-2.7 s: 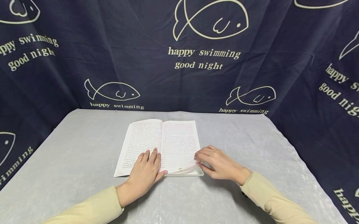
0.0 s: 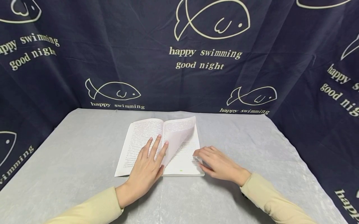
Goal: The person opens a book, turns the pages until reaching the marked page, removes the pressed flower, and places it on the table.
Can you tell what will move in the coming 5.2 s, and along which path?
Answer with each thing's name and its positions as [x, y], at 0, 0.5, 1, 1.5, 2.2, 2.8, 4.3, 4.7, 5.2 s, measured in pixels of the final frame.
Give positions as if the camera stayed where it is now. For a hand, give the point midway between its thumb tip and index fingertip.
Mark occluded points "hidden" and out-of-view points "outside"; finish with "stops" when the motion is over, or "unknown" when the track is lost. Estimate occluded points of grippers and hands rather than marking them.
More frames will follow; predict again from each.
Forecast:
left hand: [168, 155] [167, 157] [166, 160] [167, 160] [164, 162] [164, 162] [167, 164] [168, 162] [168, 158]
right hand: [200, 161] [199, 166] [198, 168] [199, 169] [203, 167] [202, 163] [200, 157] [201, 153] [202, 152]

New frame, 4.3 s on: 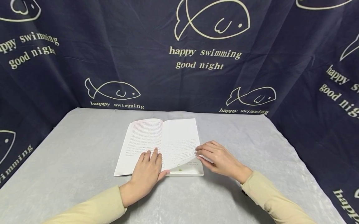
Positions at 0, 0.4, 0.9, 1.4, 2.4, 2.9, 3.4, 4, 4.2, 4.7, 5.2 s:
left hand: [167, 164] [167, 162] [167, 158] [167, 154] [166, 156] [166, 157] [165, 159] [164, 160] [163, 161] [166, 163] [167, 165]
right hand: [200, 157] [201, 153] [201, 151] [200, 158] [199, 167] [199, 169] [201, 169] [204, 166] stops

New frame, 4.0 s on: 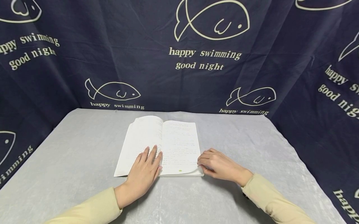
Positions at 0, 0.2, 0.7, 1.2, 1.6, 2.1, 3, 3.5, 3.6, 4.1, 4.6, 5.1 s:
left hand: [164, 161] [163, 162] [166, 164] [167, 165] [167, 165] [169, 166] [169, 164] [169, 158] [169, 157] [168, 155] stops
right hand: [204, 167] [204, 167] [204, 166] [204, 165] [203, 161] [202, 159] [201, 153] [201, 156] [200, 157] [199, 162] [198, 166] [198, 169]

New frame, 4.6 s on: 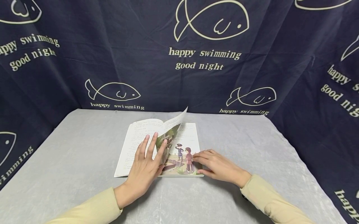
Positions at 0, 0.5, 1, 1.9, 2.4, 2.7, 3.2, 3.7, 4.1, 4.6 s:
left hand: [167, 155] [166, 154] [164, 155] [159, 159] [160, 161] [163, 162] [169, 167] [170, 168] [169, 167] [170, 162]
right hand: [198, 167] [198, 170] [201, 169] [203, 166] [202, 164] [201, 163] [200, 160] [199, 157] [198, 156] [199, 151]

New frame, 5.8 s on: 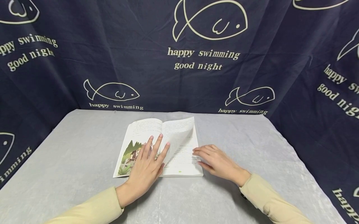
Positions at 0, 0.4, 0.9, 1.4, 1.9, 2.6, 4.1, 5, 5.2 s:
left hand: [169, 155] [167, 157] [165, 160] [167, 159] [166, 160] [164, 163] [166, 165] [167, 160] [168, 158]
right hand: [199, 159] [199, 166] [198, 169] [200, 173] [200, 172] [201, 167] [198, 158] [199, 151] [199, 153]

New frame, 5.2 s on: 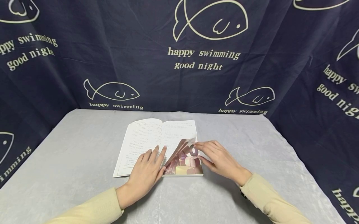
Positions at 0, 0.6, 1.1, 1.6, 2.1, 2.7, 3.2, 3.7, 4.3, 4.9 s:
left hand: [168, 158] [168, 157] [167, 157] [167, 160] [167, 161] [168, 161] [167, 162] [166, 163] [165, 163] [167, 166]
right hand: [200, 153] [198, 159] [197, 168] [196, 170] [198, 173] [199, 172] [202, 168] [202, 166] [199, 161] [198, 159]

